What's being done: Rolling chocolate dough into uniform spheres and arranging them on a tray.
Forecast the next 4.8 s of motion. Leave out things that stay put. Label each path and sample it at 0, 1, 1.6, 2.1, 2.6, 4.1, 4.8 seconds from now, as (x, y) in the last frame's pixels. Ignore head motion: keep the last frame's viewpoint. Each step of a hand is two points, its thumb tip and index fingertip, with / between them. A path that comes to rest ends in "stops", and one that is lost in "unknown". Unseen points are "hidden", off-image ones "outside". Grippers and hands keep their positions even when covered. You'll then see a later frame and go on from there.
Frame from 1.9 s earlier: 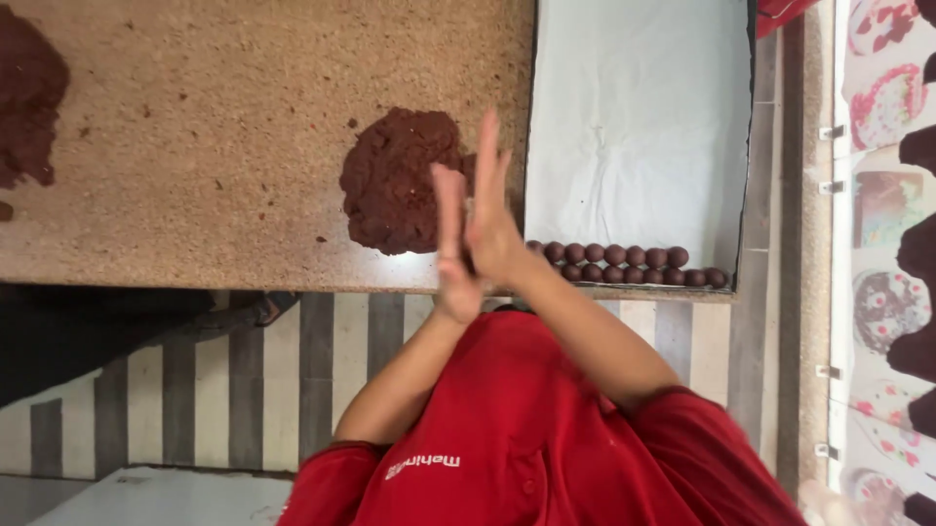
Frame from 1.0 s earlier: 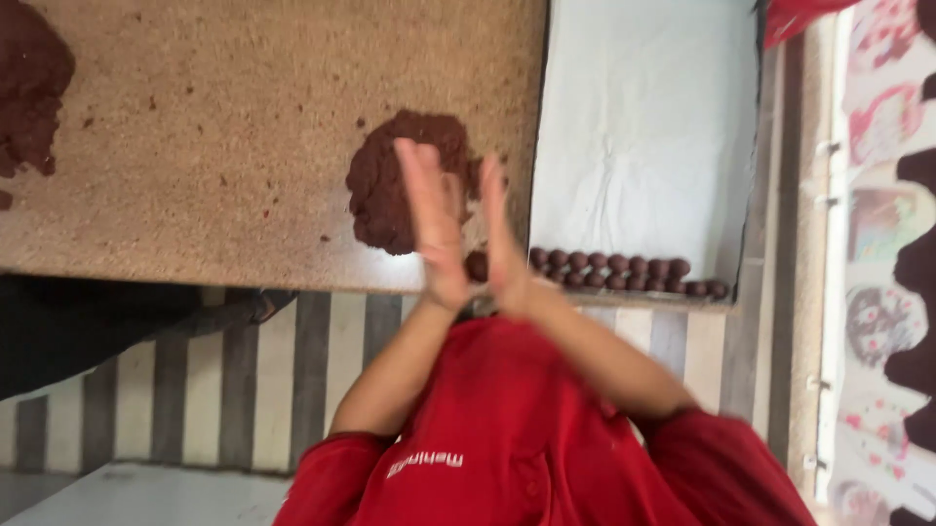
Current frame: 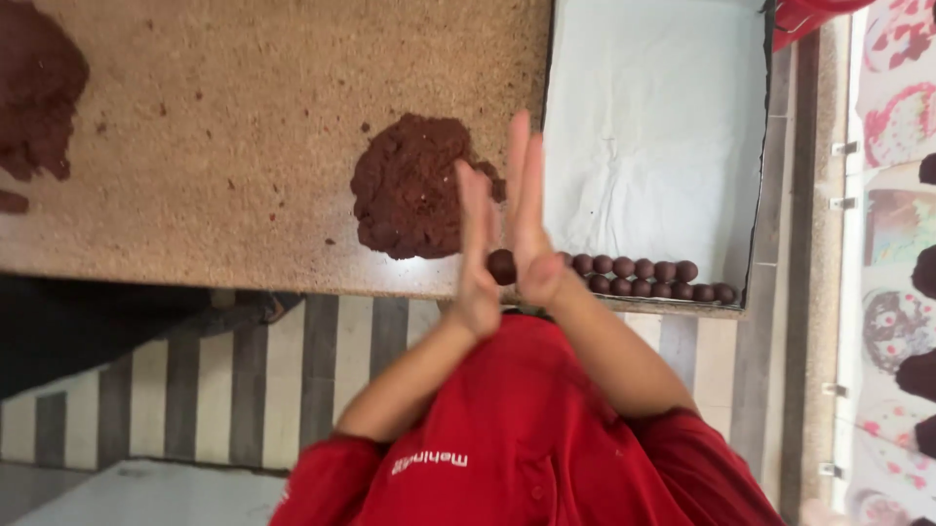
chocolate dough ball: (502, 266) (508, 254) (539, 256) (637, 248) (733, 267) (694, 262) (694, 262)
chocolate dough ball: hidden hidden hidden hidden hidden (455, 169) (461, 197)
left hand: (440, 258)/(423, 150) (463, 289)/(440, 162) (479, 284)/(463, 161) (530, 242)/(548, 163) (689, 287)/(698, 262) (356, 289)/(361, 281) (442, 162)/(453, 183)
right hand: (558, 269)/(527, 145) (544, 262)/(532, 133) (574, 250)/(556, 131) (634, 279)/(613, 156) (875, 465)/(881, 433) (453, 178)/(451, 162) (476, 210)/(473, 200)

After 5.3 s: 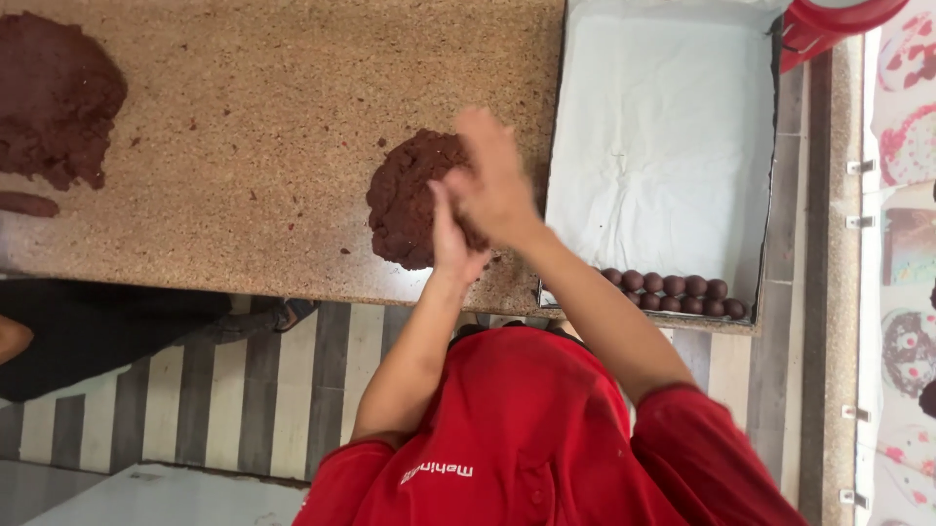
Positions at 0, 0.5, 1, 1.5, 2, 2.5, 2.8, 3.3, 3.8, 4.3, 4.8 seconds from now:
chocolate dough ball: (471, 231) (482, 236) (498, 242) (521, 252) (545, 248) (536, 256) (547, 260) (525, 262) (532, 268) (559, 265) (567, 264)
left hand: (430, 184)/(480, 166) (433, 213)/(444, 155) (419, 216)/(419, 144) (442, 242)/(425, 141) (510, 278)/(491, 165) (513, 271)/(499, 170) (521, 270)/(506, 176) (472, 234)/(457, 133) (468, 252)/(432, 140) (523, 290)/(516, 181) (504, 250)/(490, 136)
right hand: (453, 178)/(457, 124) (470, 209)/(479, 126) (506, 279)/(511, 171) (528, 277)/(539, 174) (550, 265)/(567, 152) (575, 243)/(563, 129) (570, 271)/(551, 160) (568, 266)/(553, 155) (570, 277)/(553, 167) (590, 249)/(589, 134) (623, 287)/(595, 162)

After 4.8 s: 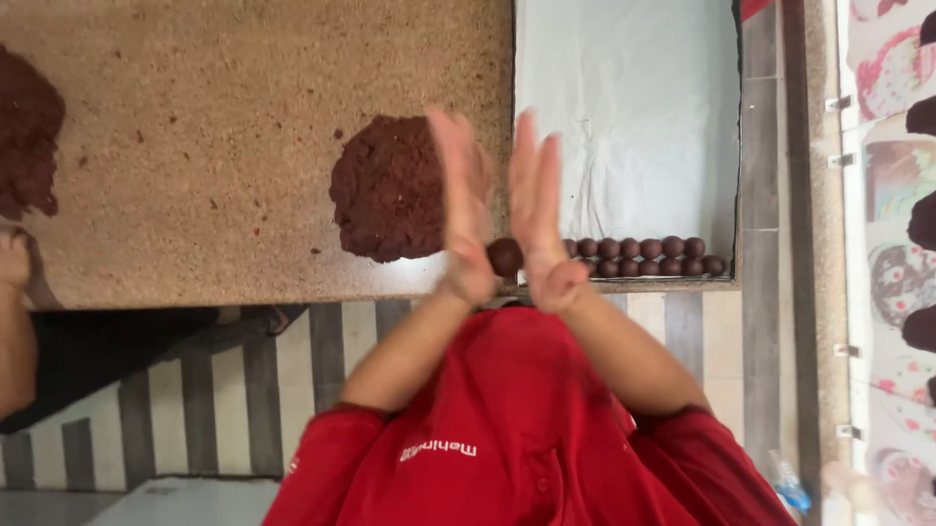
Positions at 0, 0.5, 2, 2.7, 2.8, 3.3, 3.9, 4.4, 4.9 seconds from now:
chocolate dough ball: (505, 257) (556, 252) (701, 242) (701, 242) (701, 242) (701, 242) (701, 242) (692, 254) (691, 261)
left hand: (455, 246)/(436, 128) (526, 221)/(561, 228) (501, 263)/(520, 229) (539, 275)/(566, 226) (548, 277)/(575, 227) (574, 281)/(606, 230) (601, 284)/(634, 232) (628, 292)/(667, 243) (654, 287)/(676, 234)
right hand: (580, 272)/(544, 144) (700, 228)/(721, 130) (538, 275)/(539, 252) (575, 284)/(579, 253) (572, 289)/(572, 259) (605, 291)/(615, 258) (627, 293)/(639, 257) (663, 294)/(675, 260) (685, 265)/(686, 254)

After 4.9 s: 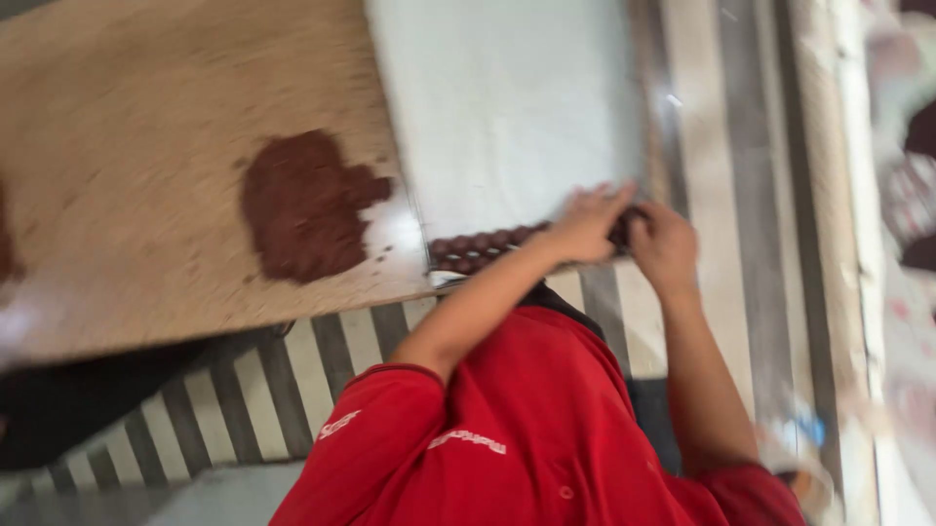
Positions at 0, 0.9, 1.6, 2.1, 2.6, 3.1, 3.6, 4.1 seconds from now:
chocolate dough ball: (629, 222) (535, 230) stops
chocolate dough ball: hidden (312, 161) (332, 197) (284, 225) hidden hidden hidden (231, 296)
left hand: (613, 242)/(631, 181) (288, 287)/(283, 271) (300, 175)/(331, 194) (230, 207)/(267, 219) (225, 223)/(212, 151) (201, 230)/(219, 146) (176, 263)/(191, 180) (172, 288)/(143, 188)
right hand: (638, 219)/(639, 205) (318, 165)/(303, 157) (345, 204)/(343, 199) (319, 177)/(314, 166) (213, 200)/(227, 113) (207, 225)/(205, 123) (216, 304)/(240, 174) (246, 306)/(237, 190)

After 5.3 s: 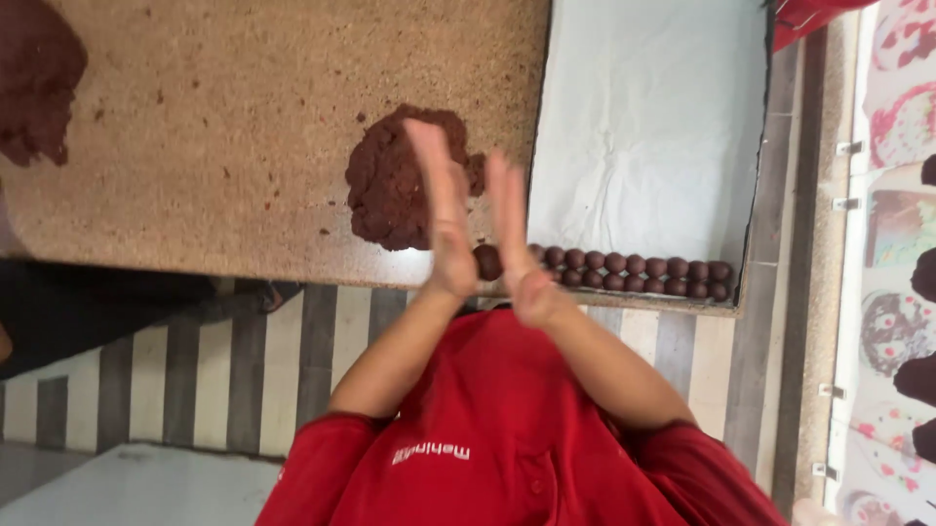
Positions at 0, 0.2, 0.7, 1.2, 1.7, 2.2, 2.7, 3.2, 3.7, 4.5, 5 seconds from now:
chocolate dough ball: (487, 262) (495, 258) (521, 261) (495, 256) (513, 259) (541, 265) (576, 223) (530, 227) hidden hidden (532, 220)
chocolate dough ball: hidden hidden hidden hidden hidden hidden hidden hidden (475, 176) (452, 199) (425, 200)
left hand: (440, 241)/(407, 142) (461, 261)/(428, 149) (499, 261)/(487, 167) (453, 246)/(429, 143) (479, 243)/(459, 140) (522, 260)/(522, 163) (379, 215)/(353, 178) (331, 245)/(312, 219) (337, 248)/(321, 223) (419, 163)/(441, 184) (391, 180)/(419, 183)
right hand: (549, 263)/(520, 159) (552, 263)/(523, 159) (571, 227)/(547, 122) (557, 249)/(521, 147) (566, 254)/(536, 158) (616, 212)/(573, 133) (562, 228)/(568, 219) (536, 222)/(531, 217) (490, 192)/(473, 173) (494, 211)/(492, 201) (433, 219)/(427, 195)

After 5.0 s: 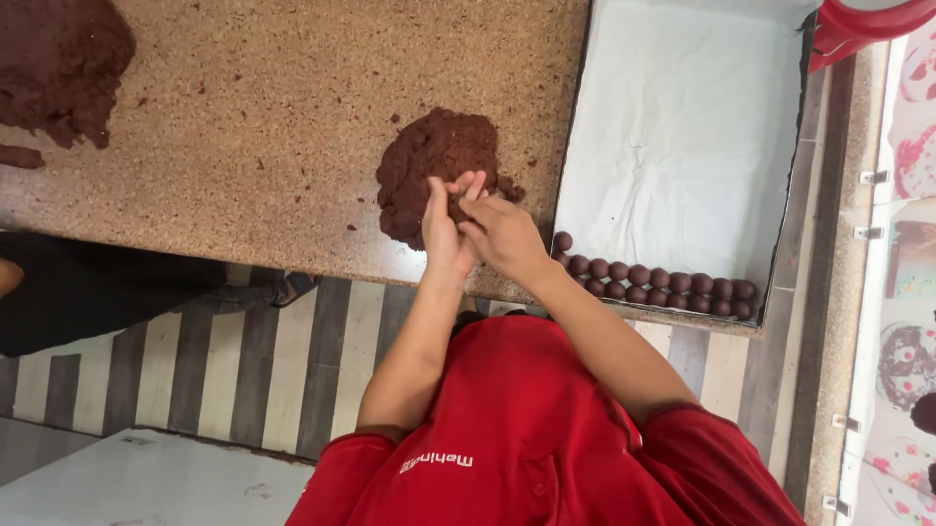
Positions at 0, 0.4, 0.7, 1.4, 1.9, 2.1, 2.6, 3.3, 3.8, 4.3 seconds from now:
chocolate dough ball: (458, 209) (443, 217) (446, 226) (456, 252) (466, 280) (486, 268) (501, 258) (512, 253) (441, 238) (449, 225)
left hand: (424, 186)/(452, 192) (412, 191)/(439, 186) (439, 184)/(467, 148) (403, 229)/(397, 158) (428, 244)/(418, 162) (421, 258)/(415, 165) (432, 237)/(441, 153) (468, 227)/(516, 220) (405, 223)/(440, 207) (437, 209)/(451, 198)
right hand: (465, 229)/(462, 205) (497, 205)/(497, 194) (437, 216)/(450, 140) (477, 279)/(488, 168) (476, 306)/(475, 208) (501, 260)/(522, 157) (514, 269)/(508, 173) (499, 154)/(516, 96) (504, 224)/(501, 210) (500, 219)/(487, 204)

